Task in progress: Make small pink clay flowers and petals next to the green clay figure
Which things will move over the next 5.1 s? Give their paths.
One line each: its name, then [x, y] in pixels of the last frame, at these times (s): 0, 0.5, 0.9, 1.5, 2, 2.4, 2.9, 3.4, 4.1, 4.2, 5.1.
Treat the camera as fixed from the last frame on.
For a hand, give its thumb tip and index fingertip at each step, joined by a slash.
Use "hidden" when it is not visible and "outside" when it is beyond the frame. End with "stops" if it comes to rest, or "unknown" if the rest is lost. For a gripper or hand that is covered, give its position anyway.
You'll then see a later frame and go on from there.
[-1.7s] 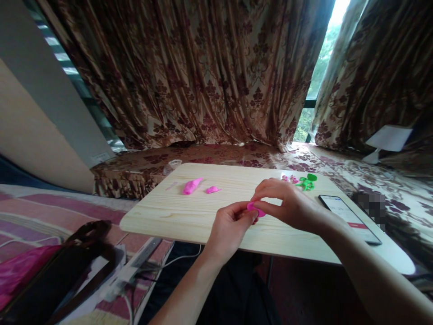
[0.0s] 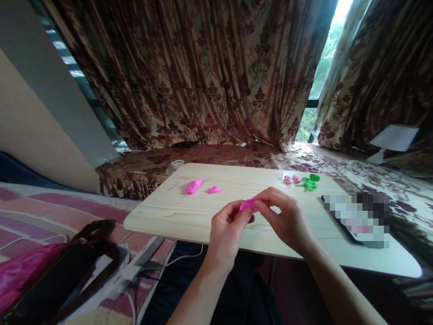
pink clay flower: [248, 205] [249, 203] [247, 205] [251, 208] [252, 207] [252, 212] [256, 221] [252, 212] stops
left hand: [252, 208]/[252, 203] [251, 208]/[251, 203] [248, 208]/[248, 203] [251, 211]/[251, 206] [251, 212]/[253, 206] [252, 214]/[254, 210] [254, 219]/[257, 218] [248, 214]/[249, 210] [248, 212]/[248, 205] [248, 212]/[247, 206] [248, 214]/[242, 207]
right hand: [258, 203]/[254, 206] [261, 202]/[255, 203] [257, 207]/[253, 205] [258, 211]/[253, 206] [257, 211]/[253, 205] [257, 213]/[251, 207] [253, 217]/[246, 212] [263, 201]/[256, 196] [255, 208]/[255, 209] [256, 205]/[253, 208] [255, 209]/[250, 210]

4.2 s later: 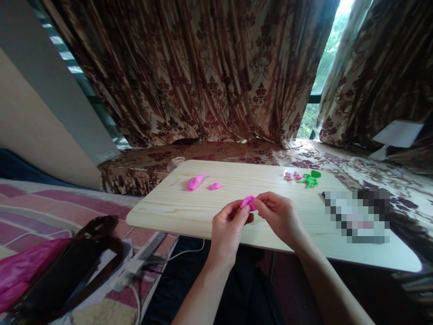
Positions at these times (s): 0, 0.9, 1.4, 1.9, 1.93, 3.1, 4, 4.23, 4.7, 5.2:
pink clay flower: [249, 203] [249, 206] [249, 205] [249, 209] [249, 209] [252, 213] [243, 207] [243, 206] [254, 183] [254, 184]
left hand: [248, 207]/[248, 201] [248, 210]/[243, 202] [246, 208]/[244, 205] [249, 212]/[251, 208] [249, 212]/[251, 208] [250, 214]/[253, 210] [244, 212]/[247, 206] [241, 211]/[244, 207] [254, 185]/[255, 186] [252, 185]/[252, 187]
right hand: [257, 201]/[254, 203] [256, 205]/[251, 205] [253, 206]/[251, 205] [253, 207]/[250, 205] [253, 207]/[250, 205] [255, 207]/[253, 206] [251, 207]/[250, 212] [256, 207]/[251, 204] [258, 187]/[254, 185] [259, 184]/[256, 184]

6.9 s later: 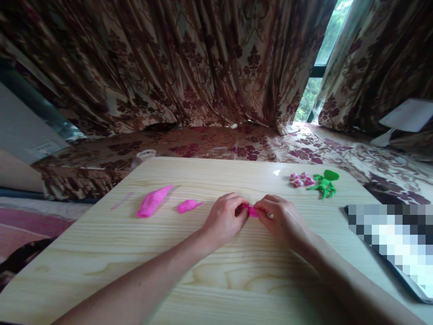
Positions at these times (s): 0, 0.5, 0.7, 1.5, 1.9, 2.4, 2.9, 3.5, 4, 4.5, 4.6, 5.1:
pink clay flower: [252, 211] [251, 212] [251, 213] [251, 205] [251, 204] [254, 199] [251, 199] [253, 201] [252, 206] [259, 210] stops
left hand: [247, 209]/[251, 209] [247, 211]/[248, 211] [245, 211]/[247, 212] [252, 209]/[251, 204] [253, 207]/[255, 204] [255, 201]/[254, 209] [252, 201]/[252, 206] [254, 204]/[256, 216] [258, 209]/[258, 218] [260, 213]/[261, 219] [259, 213]/[261, 220] [261, 212]/[265, 215]
right hand: [259, 211]/[254, 213] [263, 211]/[264, 217] [259, 212]/[260, 211] [260, 204]/[259, 211] [256, 209]/[254, 211] [259, 204]/[256, 208] [260, 204]/[261, 214] [262, 205]/[259, 203] [263, 206]/[256, 196] [264, 207]/[257, 206] stops

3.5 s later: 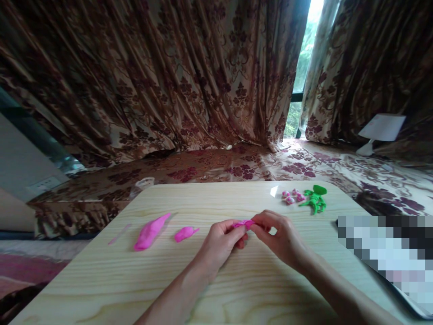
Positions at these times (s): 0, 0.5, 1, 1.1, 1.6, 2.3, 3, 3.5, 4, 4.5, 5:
pink clay flower: [246, 224] [245, 229] [251, 232] [251, 232] [252, 233] [253, 238] [248, 231] [251, 232] [247, 227] stops
left hand: [247, 227]/[250, 238] [250, 232]/[251, 241] [252, 235]/[255, 241] [252, 235]/[254, 243] [253, 234]/[257, 237] [252, 240]/[256, 246] [253, 233]/[256, 237] [255, 235]/[258, 240] [249, 227]/[254, 232] [251, 229]/[255, 232] [248, 227]/[252, 225]
right hand: [254, 227]/[251, 225] [254, 229]/[247, 219] [255, 229]/[248, 229] [255, 230]/[248, 227] [256, 231]/[249, 229] [255, 237]/[248, 237] [255, 232]/[248, 221] [255, 233]/[246, 225] [258, 226]/[253, 225] [257, 227]/[249, 223] [258, 224]/[256, 225]

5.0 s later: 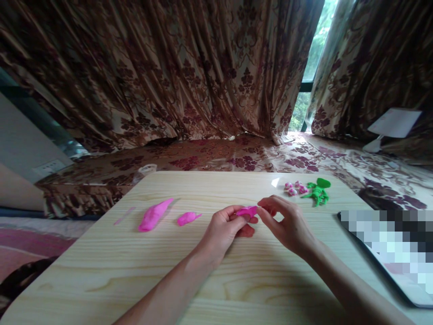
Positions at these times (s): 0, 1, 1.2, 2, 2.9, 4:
pink clay flower: [248, 212] [245, 213] [246, 217] [251, 221] [253, 220] [251, 217]
left hand: [251, 214]/[254, 213] [252, 214]/[254, 215] [251, 219]/[253, 223] [248, 219]/[250, 222] [246, 220]/[247, 221] [253, 220]/[257, 218]
right hand: [261, 211]/[258, 212] [258, 216]/[254, 212] [256, 218]/[252, 213] [258, 219]/[254, 221] [262, 219]/[264, 225] [258, 218]/[251, 213]

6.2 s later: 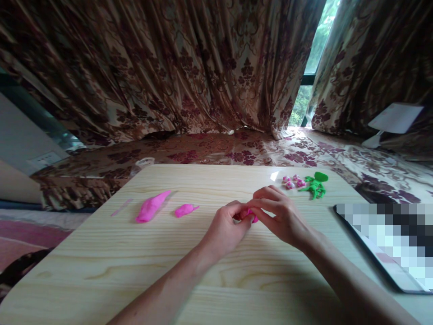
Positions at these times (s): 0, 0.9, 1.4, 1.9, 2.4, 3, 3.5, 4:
pink clay flower: [251, 214] [248, 204] [248, 207] [247, 204] [245, 205] [245, 205] [247, 210] [248, 210]
left hand: [254, 216]/[256, 217] [251, 208]/[250, 205] [250, 207]/[248, 209] [247, 207]/[247, 204] [246, 205]/[247, 200] [244, 206]/[245, 204] [241, 211]/[245, 207] [246, 208]/[248, 209]
right hand: [255, 210]/[245, 207] [254, 208]/[251, 200] [254, 209]/[245, 201] [256, 206]/[251, 199] [256, 205]/[252, 195] [256, 206]/[250, 198] [256, 209]/[251, 210] [255, 209]/[251, 210]

